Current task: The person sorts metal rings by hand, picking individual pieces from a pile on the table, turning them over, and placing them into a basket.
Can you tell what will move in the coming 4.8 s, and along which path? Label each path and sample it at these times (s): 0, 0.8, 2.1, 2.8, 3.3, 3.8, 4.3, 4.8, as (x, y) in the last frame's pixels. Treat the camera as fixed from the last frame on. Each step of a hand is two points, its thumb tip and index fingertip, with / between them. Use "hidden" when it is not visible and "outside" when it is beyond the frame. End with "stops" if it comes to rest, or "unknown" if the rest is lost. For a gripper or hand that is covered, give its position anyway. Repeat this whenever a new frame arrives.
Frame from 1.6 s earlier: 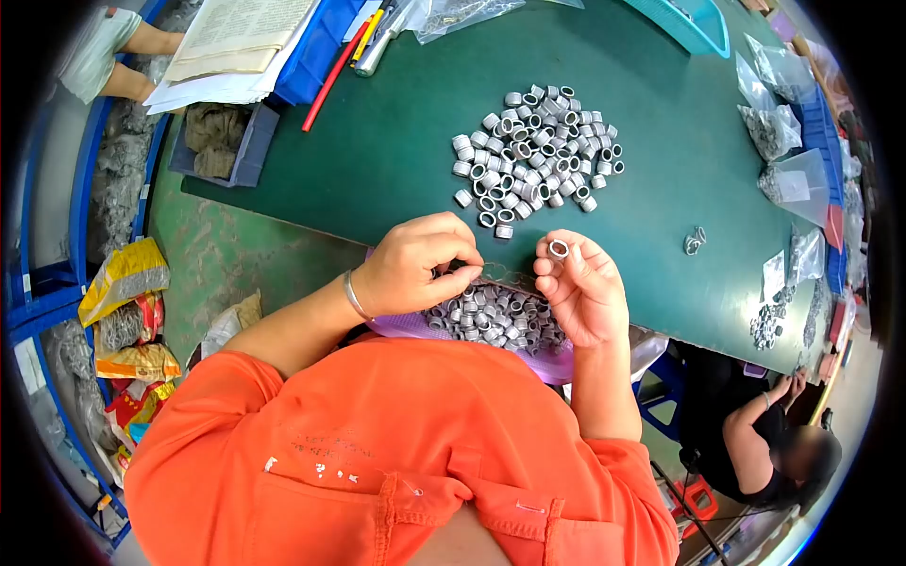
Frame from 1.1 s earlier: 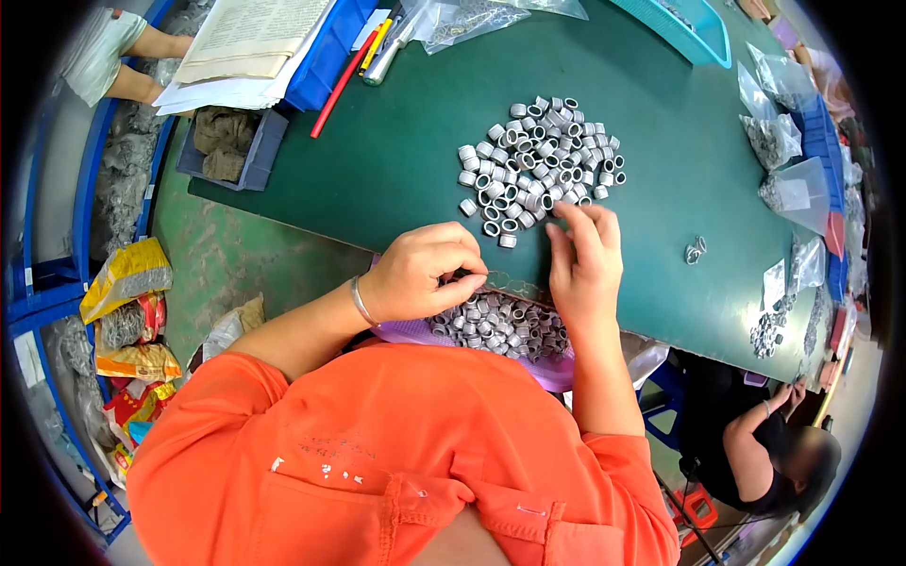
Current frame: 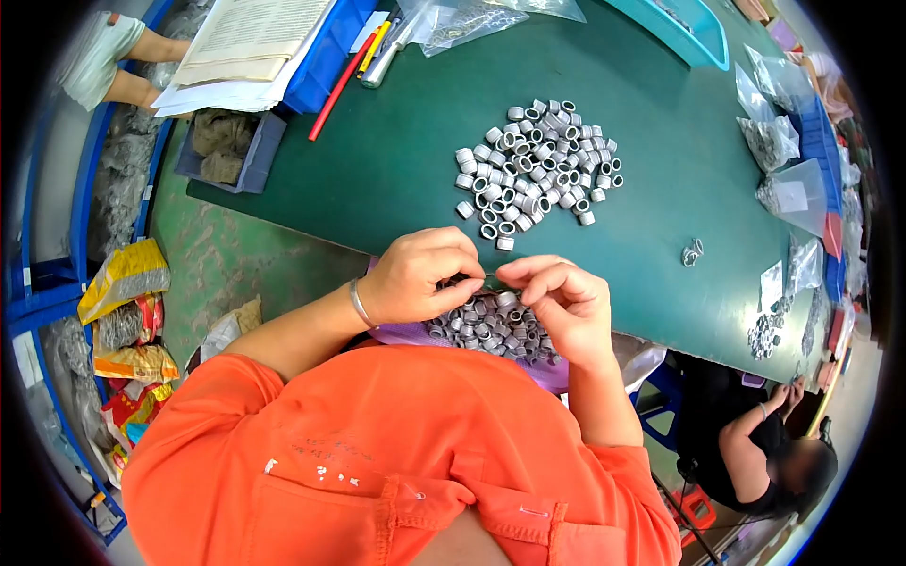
grey metal ring: (586, 218) (554, 240) hidden hidden hidden hidden hidden hidden
grey metal ring: (504, 243) (504, 243) (504, 243) (490, 253) (481, 233) hidden hidden hidden
grey metal ring: hidden hidden hidden hidden (537, 227) (541, 231) (540, 262) hidden
left hand: (474, 279)/(475, 274) (472, 281)/(474, 276) (472, 283)/(473, 278) (482, 265)/(485, 236) (470, 236)/(484, 218) (459, 285)/(467, 279) (504, 288)/(509, 262) (463, 306)/(473, 288)
right hand: (525, 295)/(526, 296) (551, 249)/(560, 227) (552, 255)/(578, 214) (541, 236)/(529, 213) (547, 236)/(547, 210) (538, 242)/(546, 226) (551, 266)/(541, 249) (543, 213)/(542, 195)

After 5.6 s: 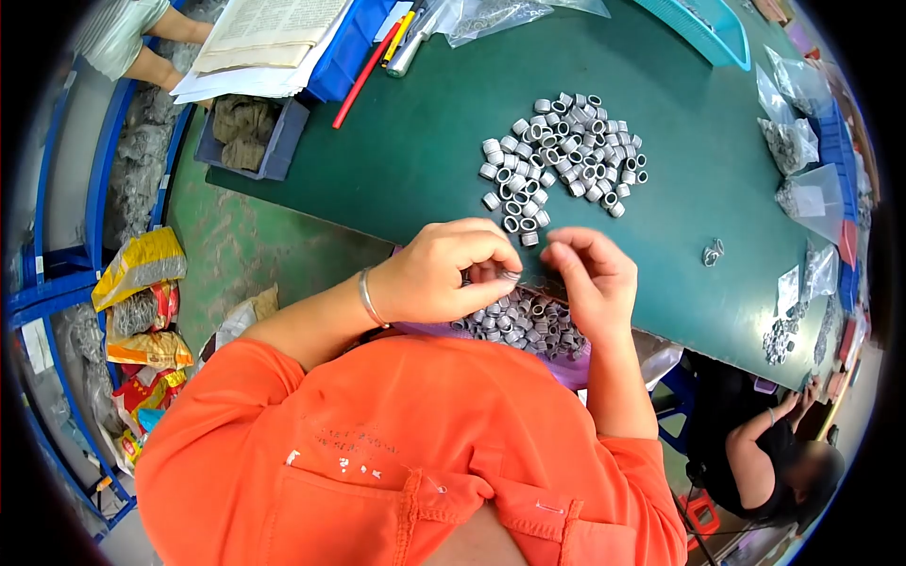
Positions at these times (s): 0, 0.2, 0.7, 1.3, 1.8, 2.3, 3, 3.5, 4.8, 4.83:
grey metal ring: (529, 239) (529, 239) (532, 251) (520, 244) (486, 199) (490, 227) (460, 233) (441, 218) hidden hidden
grey metal ring: hidden hidden hidden (527, 224) (527, 224) (527, 224) (527, 224) (546, 246) (498, 284) (490, 284)
left hand: (504, 287)/(512, 268) (491, 280)/(500, 267) (522, 259)/(527, 237) (507, 253)/(514, 234) (471, 211)/(474, 190) (484, 233)/(493, 218) (476, 214)/(485, 218) (461, 193)/(469, 195) (484, 287)/(496, 270) (479, 289)/(492, 272)
right hand: (551, 252)/(549, 240) (548, 234)/(548, 218) (539, 264)/(566, 229) (542, 259)/(568, 230) (555, 263)/(585, 205) (548, 262)/(572, 223) (547, 236)/(552, 224) (539, 259)/(546, 229) (543, 265)/(542, 255) (543, 259)/(540, 248)

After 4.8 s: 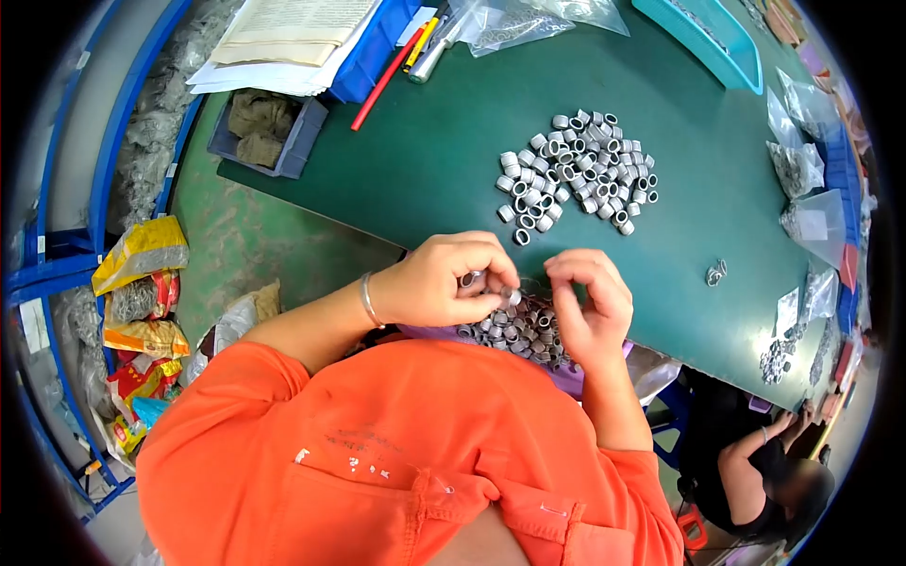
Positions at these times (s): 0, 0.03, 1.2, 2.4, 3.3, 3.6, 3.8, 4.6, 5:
grey metal ring: (527, 221) (527, 221) (527, 221) (543, 214) (534, 275) (501, 308) hidden hidden hidden
grey metal ring: hidden hidden hidden hidden (552, 228) (548, 220) (553, 227) (567, 266) (565, 278)
left hand: (497, 297)/(510, 282) (491, 299)/(505, 284) (503, 288)/(501, 272) (500, 301)/(488, 288) (518, 290)/(513, 272) (491, 312)/(492, 294) (491, 258)/(493, 224) (542, 275)/(547, 253) (554, 290)/(561, 268)
right hand: (555, 279)/(555, 269) (555, 273)/(554, 263) (532, 241)/(534, 221) (543, 226)/(553, 204) (545, 257)/(540, 256) (543, 239)/(549, 227) (553, 244)/(562, 231) (585, 263)/(567, 253) (584, 269)/(569, 269)

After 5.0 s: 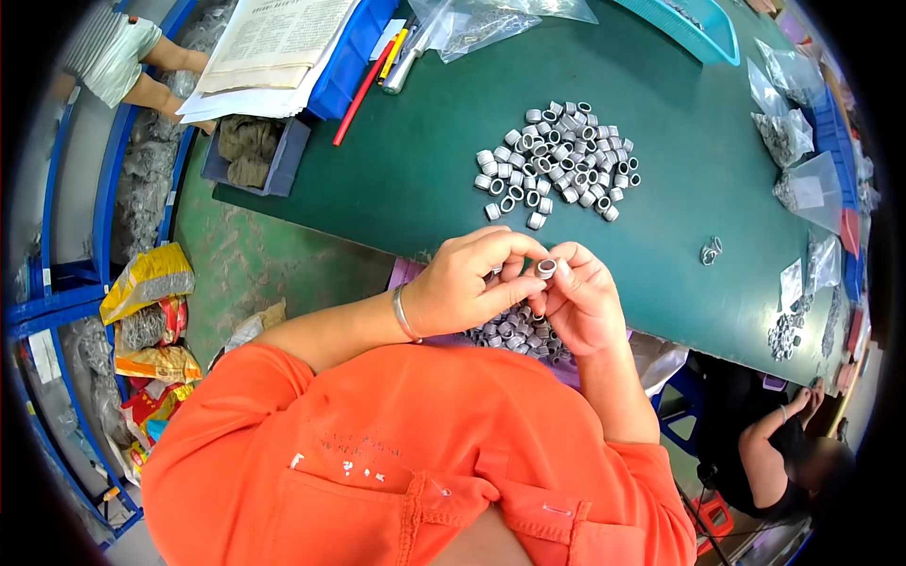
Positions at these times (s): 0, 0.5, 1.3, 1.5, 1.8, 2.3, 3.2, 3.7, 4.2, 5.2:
grey metal ring: (535, 221) (535, 221) (542, 263) (534, 267) hidden hidden hidden hidden hidden hidden
grey metal ring: (544, 205) (544, 205) (544, 205) (544, 205) (541, 205) (559, 241) hidden hidden hidden hidden
grey metal ring: (491, 211) (491, 211) (491, 211) (491, 211) (491, 211) (505, 217) (454, 211) stops
grey metal ring: hidden hidden hidden hidden hidden hidden hidden (571, 218) (584, 227) (596, 263)
left hand: (536, 280)/(540, 258) (520, 273)/(516, 259) (505, 260)/(501, 252) (509, 273)/(504, 260) (485, 226)/(487, 205) (496, 221)/(500, 207) (477, 202)/(474, 177) (482, 208)/(482, 186) stops
right hand: (565, 257)/(551, 259) (550, 279)/(560, 263) (550, 259)/(540, 248) (538, 271)/(531, 260) (544, 227)/(545, 213) (566, 244)/(561, 231) (533, 240)/(520, 225) (576, 229)/(578, 209) (580, 240)/(588, 218) (603, 264)/(612, 258)

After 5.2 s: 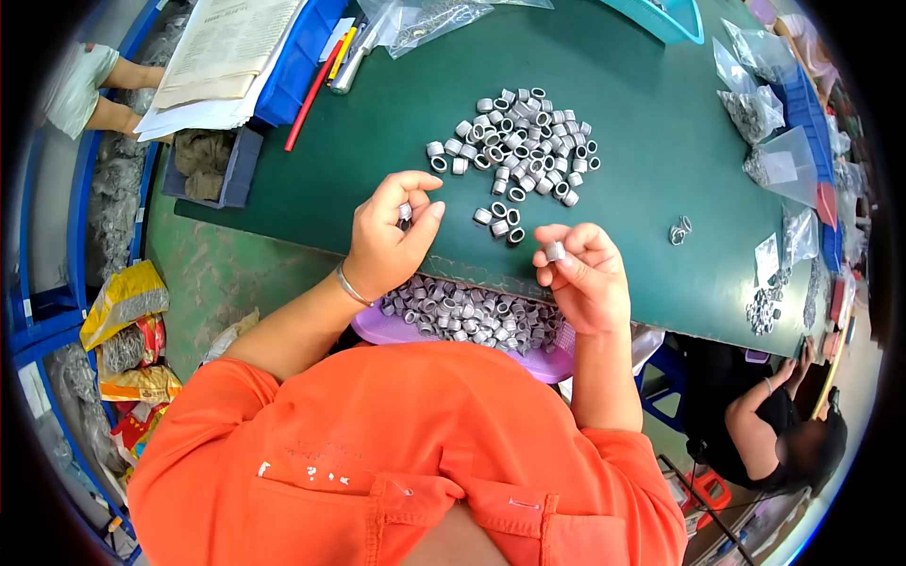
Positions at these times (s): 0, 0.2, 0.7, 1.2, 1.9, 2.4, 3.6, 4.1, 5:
grey metal ring: (515, 235) (515, 235) (531, 255) hidden hidden hidden hidden hidden hidden
grey metal ring: (500, 228) (500, 228) (500, 228) (496, 231) (529, 268) hidden hidden hidden hidden
right hand: (562, 252)/(571, 245) (542, 274)/(539, 278) (526, 263)/(532, 237) (501, 245)/(503, 216) (543, 266)/(543, 251) (512, 229)/(516, 211) (518, 233)/(545, 194) (528, 251)/(548, 206) (502, 213)/(490, 196)

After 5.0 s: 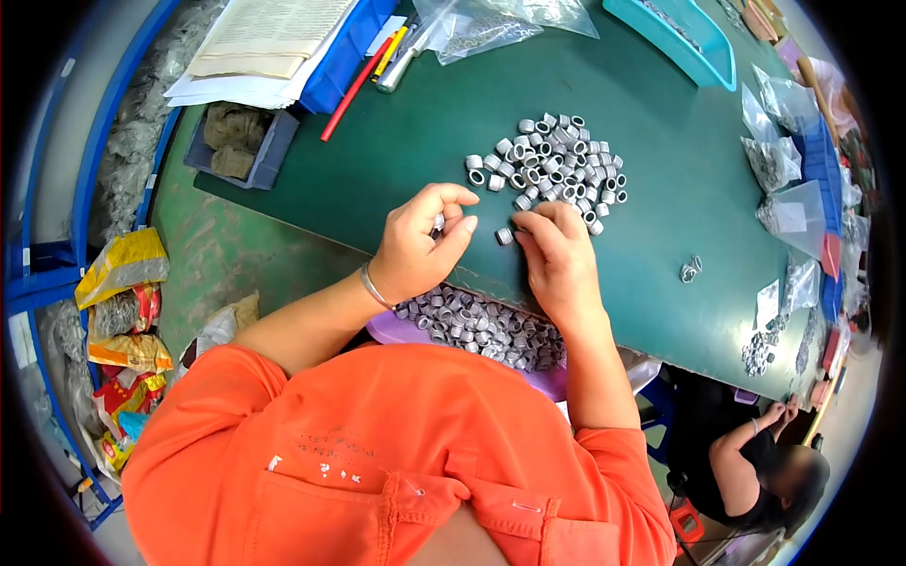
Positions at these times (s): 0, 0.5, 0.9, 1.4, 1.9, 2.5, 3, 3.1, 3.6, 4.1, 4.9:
grey metal ring: (518, 226) (517, 256) (507, 259) (500, 265) hidden hidden hidden hidden hidden hidden hidden
grey metal ring: (504, 236) (504, 236) (504, 236) (504, 236) (515, 244) (499, 249) (457, 195) (434, 186) (426, 193) (425, 194) hidden
grey metal ring: hidden hidden hidden hidden hidden hidden (530, 231) (530, 231) (543, 253) hidden hidden
left hand: (470, 220)/(471, 200) (492, 265)/(503, 235) (491, 267)/(501, 242) (492, 267)/(498, 249) (421, 174)/(440, 179) (492, 263)/(491, 244) (456, 202)/(461, 195) (442, 190)/(450, 184) (448, 197)/(451, 193) (445, 192)/(447, 197) (437, 183)/(437, 201)
right hand: (533, 234)/(525, 217) (521, 263)/(516, 244) (510, 268)/(510, 247) (509, 266)/(501, 262) (505, 252)/(513, 232) (548, 235)/(544, 209) (575, 232)/(571, 217) (546, 236)/(552, 218) (545, 260)/(546, 243) (553, 290)/(528, 281) (606, 252)/(610, 230)

